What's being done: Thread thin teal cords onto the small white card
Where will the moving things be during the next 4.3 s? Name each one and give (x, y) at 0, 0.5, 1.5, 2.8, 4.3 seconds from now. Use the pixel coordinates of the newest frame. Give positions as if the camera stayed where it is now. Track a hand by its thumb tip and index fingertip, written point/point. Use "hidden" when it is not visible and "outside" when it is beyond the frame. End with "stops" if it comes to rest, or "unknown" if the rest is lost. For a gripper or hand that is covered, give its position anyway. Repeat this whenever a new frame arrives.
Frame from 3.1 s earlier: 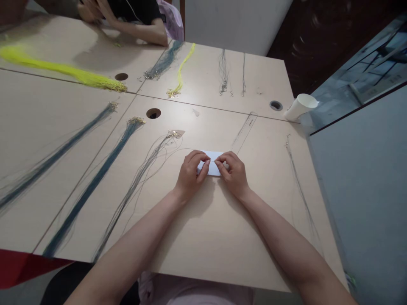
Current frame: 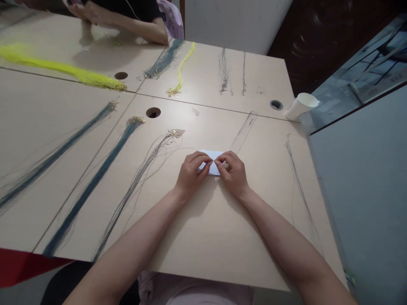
clear plastic ruler: (243, 133) (243, 133) (243, 133) (243, 133) (230, 135)
single thin teal cord: (174, 151) (175, 151) (175, 151) (168, 157) (159, 156)
left hand: (210, 164)/(212, 163) (210, 162)/(211, 163) (212, 163)/(212, 163) (204, 156)/(205, 160) (194, 151)/(195, 154)
right hand: (219, 162)/(217, 166) (220, 161)/(219, 165) (217, 162)/(217, 167) (226, 157)/(227, 154) (241, 153)/(245, 152)

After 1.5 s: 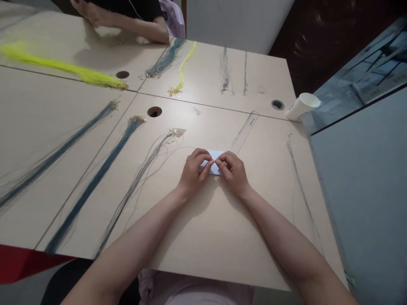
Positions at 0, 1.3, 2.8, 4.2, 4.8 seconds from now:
clear plastic ruler: (244, 132) (244, 132) (231, 135) (251, 152) (251, 153)
single thin teal cord: (176, 150) (169, 156) (160, 155) stops
left hand: (213, 163)/(213, 162) (205, 156)/(206, 159) (195, 150)/(196, 153) stops
right hand: (218, 161)/(218, 166) (227, 157)/(228, 153) (242, 152)/(246, 152) (224, 152)/(226, 155) (224, 152)/(226, 155)

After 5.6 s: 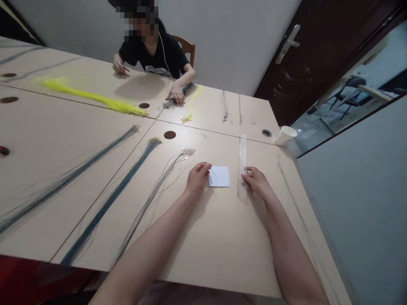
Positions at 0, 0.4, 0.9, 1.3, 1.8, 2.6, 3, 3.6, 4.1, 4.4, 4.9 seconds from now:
clear plastic ruler: (243, 164) (243, 153) stops
single thin teal cord: (181, 170) (185, 169) (190, 165) stops
left hand: (210, 165)/(210, 167) (216, 169)/(216, 172) (220, 172)/(220, 175) stops
right hand: (243, 175)/(243, 169) (239, 169)/(237, 169) (227, 173)/(227, 177) stops

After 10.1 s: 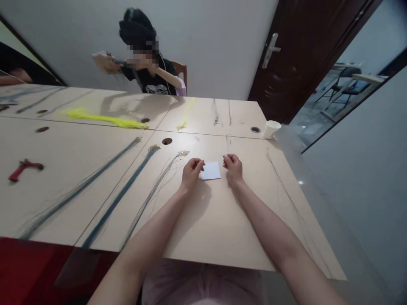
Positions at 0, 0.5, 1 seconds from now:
left hand: (204, 162)/(204, 165) (196, 148)/(193, 151) (72, 144)/(87, 154)

